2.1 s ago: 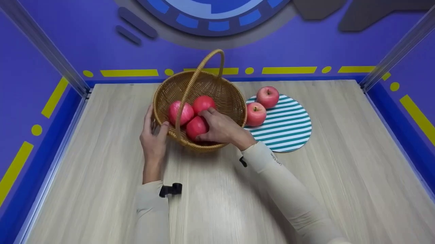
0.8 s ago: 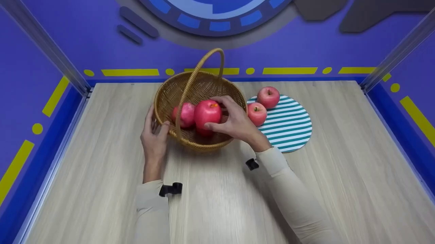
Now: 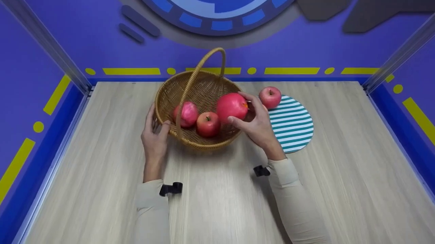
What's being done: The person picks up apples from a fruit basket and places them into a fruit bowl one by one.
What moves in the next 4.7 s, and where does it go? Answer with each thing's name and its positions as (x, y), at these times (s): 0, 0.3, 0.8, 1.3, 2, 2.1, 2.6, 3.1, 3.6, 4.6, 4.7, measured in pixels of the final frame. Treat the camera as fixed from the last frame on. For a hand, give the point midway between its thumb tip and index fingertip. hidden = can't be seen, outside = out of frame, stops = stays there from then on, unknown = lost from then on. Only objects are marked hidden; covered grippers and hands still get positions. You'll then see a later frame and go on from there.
red apple: (232, 108) (239, 105) (257, 99) (270, 93) (287, 92) (288, 92) (296, 94) (301, 96) (291, 106) (280, 115) (280, 115)
right hand: (236, 109) (245, 105) (261, 98) (275, 96) (292, 96) (293, 96) (300, 97) (304, 100) (296, 108) (285, 119) (285, 119)

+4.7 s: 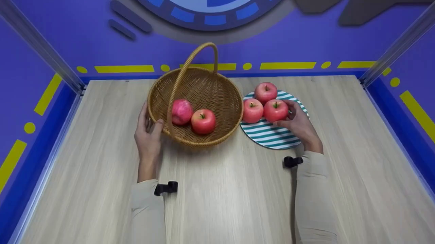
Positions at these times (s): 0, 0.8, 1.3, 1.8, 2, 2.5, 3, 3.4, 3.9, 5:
right hand: (282, 115) (283, 111) (285, 103) (274, 100) (268, 100) (249, 100) (228, 105) (218, 110) (208, 113) (207, 125)

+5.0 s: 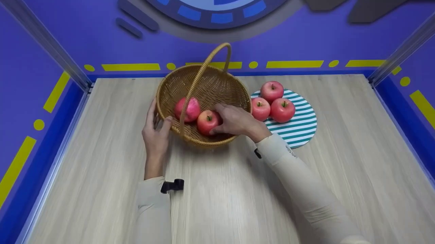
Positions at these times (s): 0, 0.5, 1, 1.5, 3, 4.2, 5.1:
red apple with yellowish top: (209, 122) (210, 123) (211, 113) (218, 101) (284, 86) (309, 95) (308, 103)
right hand: (213, 124) (213, 124) (213, 115) (223, 103) (289, 89) (314, 96) (313, 104)

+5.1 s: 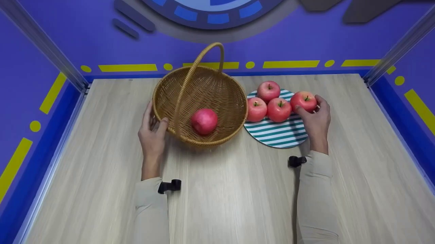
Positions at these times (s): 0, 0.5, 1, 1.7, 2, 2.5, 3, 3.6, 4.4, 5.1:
right hand: (309, 103) (308, 105) (307, 106) (308, 106) (308, 106) (311, 104) (314, 98) (301, 91) (275, 94) (251, 99)

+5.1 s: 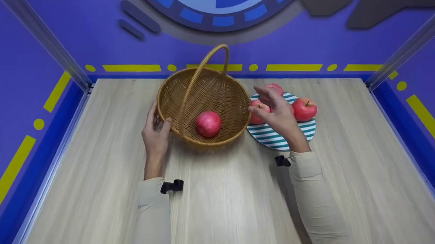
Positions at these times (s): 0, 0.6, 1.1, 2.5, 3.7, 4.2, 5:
pinkish-red apple: (208, 124) (208, 124) (208, 124) (211, 127) (210, 116) (216, 111) (240, 109)
right hand: (254, 101) (231, 111) (217, 122) (211, 129) (212, 119) (220, 112) (244, 112)

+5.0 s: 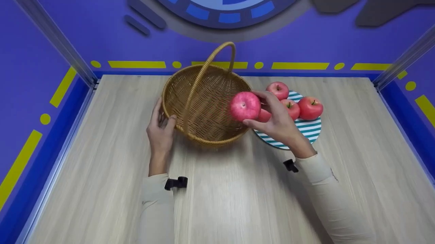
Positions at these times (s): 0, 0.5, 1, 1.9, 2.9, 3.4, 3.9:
pinkish-red apple: (245, 106) (261, 108) (272, 112) (286, 118) (295, 131) stops
right hand: (250, 110) (266, 111) (277, 114) (292, 121) (299, 134) stops

